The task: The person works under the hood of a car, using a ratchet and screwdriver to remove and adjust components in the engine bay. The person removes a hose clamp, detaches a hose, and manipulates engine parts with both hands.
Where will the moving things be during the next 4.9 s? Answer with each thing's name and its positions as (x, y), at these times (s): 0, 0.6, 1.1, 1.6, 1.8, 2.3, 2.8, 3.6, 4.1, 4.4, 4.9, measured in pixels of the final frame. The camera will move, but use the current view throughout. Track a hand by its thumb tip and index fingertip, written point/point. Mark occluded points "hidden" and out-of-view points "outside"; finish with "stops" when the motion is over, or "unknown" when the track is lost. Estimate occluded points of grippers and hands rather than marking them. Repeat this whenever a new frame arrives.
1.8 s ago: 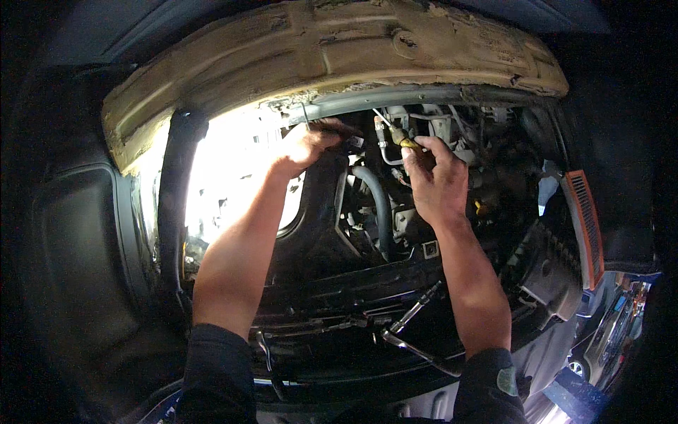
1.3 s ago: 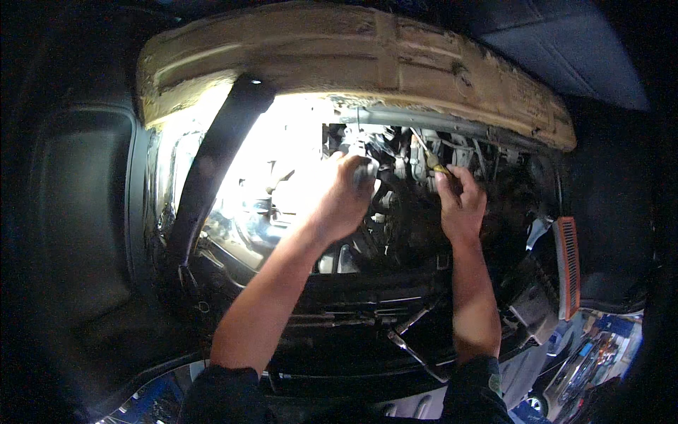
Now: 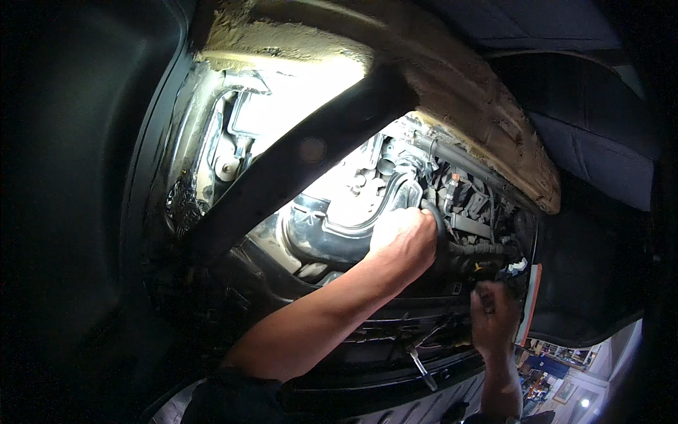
yellow-handled screwdriver: (483, 300) hidden hidden hidden hidden (388, 335) stops
left hand: (425, 234)/(417, 234) (439, 230)/(429, 228) (438, 229)/(431, 228) (441, 206)/(430, 187) (432, 194)/(428, 188) (396, 160)/(391, 170) (398, 160)/(400, 172) (405, 163)/(405, 167) (408, 168)/(400, 155) (409, 166)/(393, 147) (411, 166)/(392, 147)
right hand: (474, 296)/(481, 284) (403, 162)/(411, 153) (418, 144)/(432, 139) (421, 155)/(424, 153) (423, 152)/(422, 148) (422, 152)/(415, 146) (419, 155)/(419, 146) (421, 143)/(423, 143) (415, 156)/(422, 154) (414, 159)/(424, 146) (414, 143)/(411, 141)

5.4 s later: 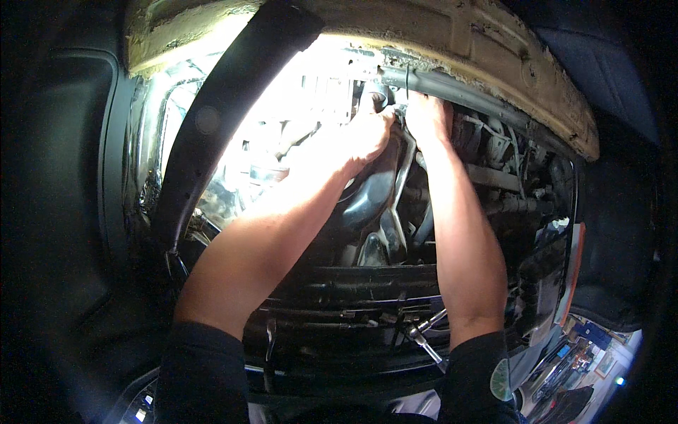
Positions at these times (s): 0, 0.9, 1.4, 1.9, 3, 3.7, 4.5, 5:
left hand: (391, 112)/(376, 106) (388, 117)/(378, 117) (384, 121)/(383, 128) (388, 116)/(388, 123) (384, 112)/(390, 119) (391, 105)/(396, 113) (390, 107)/(393, 107) (391, 108)/(397, 114)
right hand: (406, 84)/(415, 83) (404, 89)/(415, 97) (404, 92)/(414, 99) (396, 96)/(414, 99) (394, 87)/(407, 82) (394, 90)/(402, 92) (401, 87)/(403, 86) (401, 82)/(403, 78)

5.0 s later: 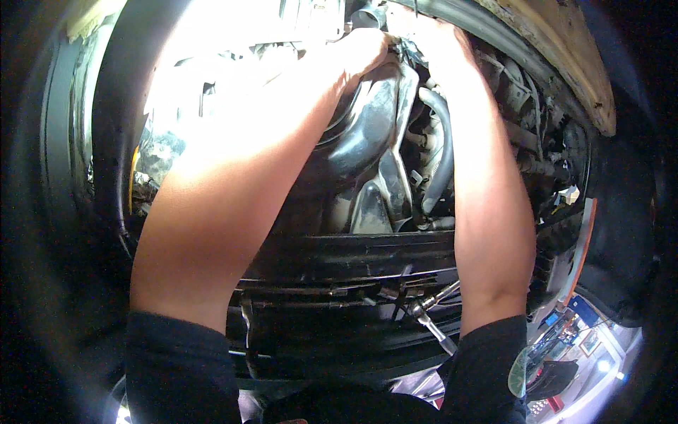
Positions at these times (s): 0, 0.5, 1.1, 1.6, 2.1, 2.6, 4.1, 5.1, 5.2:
left hand: (390, 42)/(397, 51) (379, 49)/(390, 53) (385, 36)/(393, 50) (377, 51)/(382, 57) (377, 41)/(378, 53) (385, 32)/(388, 50) (379, 32)/(379, 50) (380, 36)/(369, 52) (378, 36)/(369, 54)
right hand: (403, 13)/(405, 12) (395, 11)/(396, 6) (389, 4)/outside (382, 18)/(389, 8) (386, 13)/(392, 9) (393, 13)/(397, 13) (394, 7)/(393, 7) (390, 7)/(399, 5) (390, 8)/(402, 6)

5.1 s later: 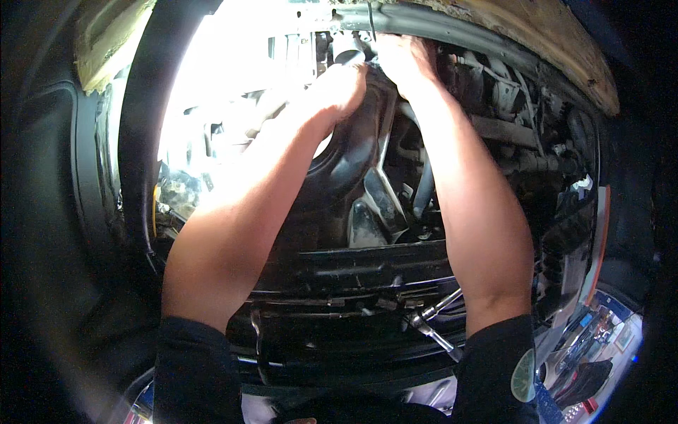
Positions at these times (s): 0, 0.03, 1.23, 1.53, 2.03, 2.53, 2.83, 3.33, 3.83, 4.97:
left hand: (362, 59)/(358, 76) (360, 60)/(358, 78) (388, 92)/(354, 78) (411, 120)/(364, 78) (393, 132)/(364, 93) (398, 135)/(360, 88) (403, 132)/(362, 90) (399, 129)/(367, 93) (402, 132)/(368, 92) (403, 119)/(379, 108)
right hand: (366, 30)/(378, 24) (367, 30)/(381, 25) (369, 33)/(387, 18) (373, 32)/(383, 21) (378, 26)/(391, 21) (376, 27)/(391, 29) (380, 31)/(389, 33) (386, 41)/(402, 34) (382, 36)/(405, 32) (383, 39)/(383, 36)

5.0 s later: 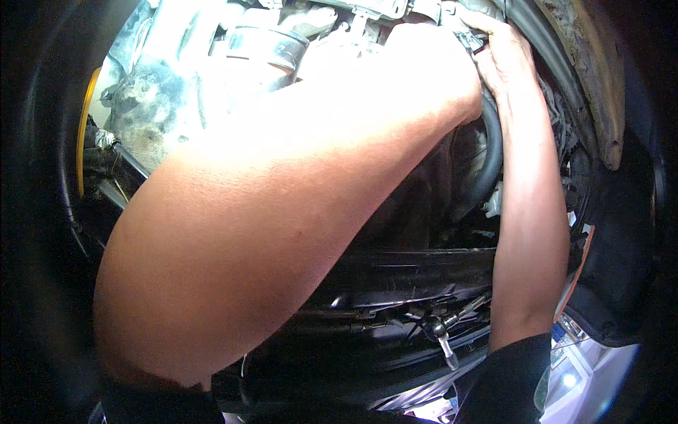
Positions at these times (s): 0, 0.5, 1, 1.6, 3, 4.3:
left hand: (456, 102)/(429, 80) (463, 104)/(432, 74) (481, 101)/(427, 61) (473, 90)/(418, 23) (425, 9)/(375, 21) (448, 49)/(427, 52)
right hand: (463, 15)/(459, 12) (469, 17)/(459, 12) (465, 18)/(464, 17) outside (449, 4)/(456, 12) (456, 34)/(457, 34)

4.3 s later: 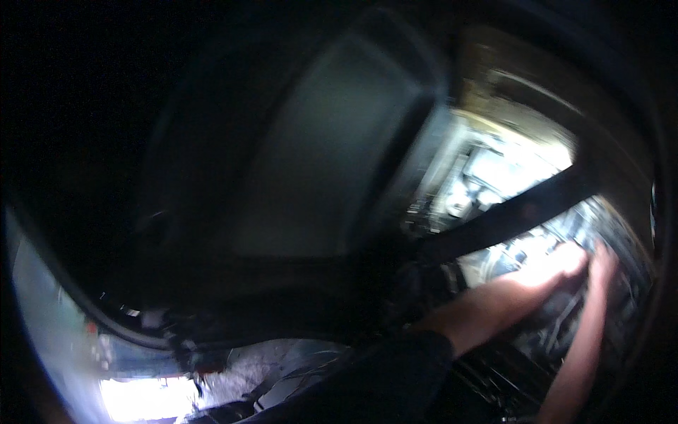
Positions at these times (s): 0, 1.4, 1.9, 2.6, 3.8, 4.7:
left hand: (584, 255)/(576, 253) (590, 255)/(575, 250) (591, 269)/(575, 259) (571, 263)/(551, 245) (562, 254)/(549, 251) (555, 272)/(541, 261)
right hand: (598, 235)/(600, 233) (598, 224)/(598, 227) (593, 226)/(595, 223) (586, 217)/(593, 214) stops

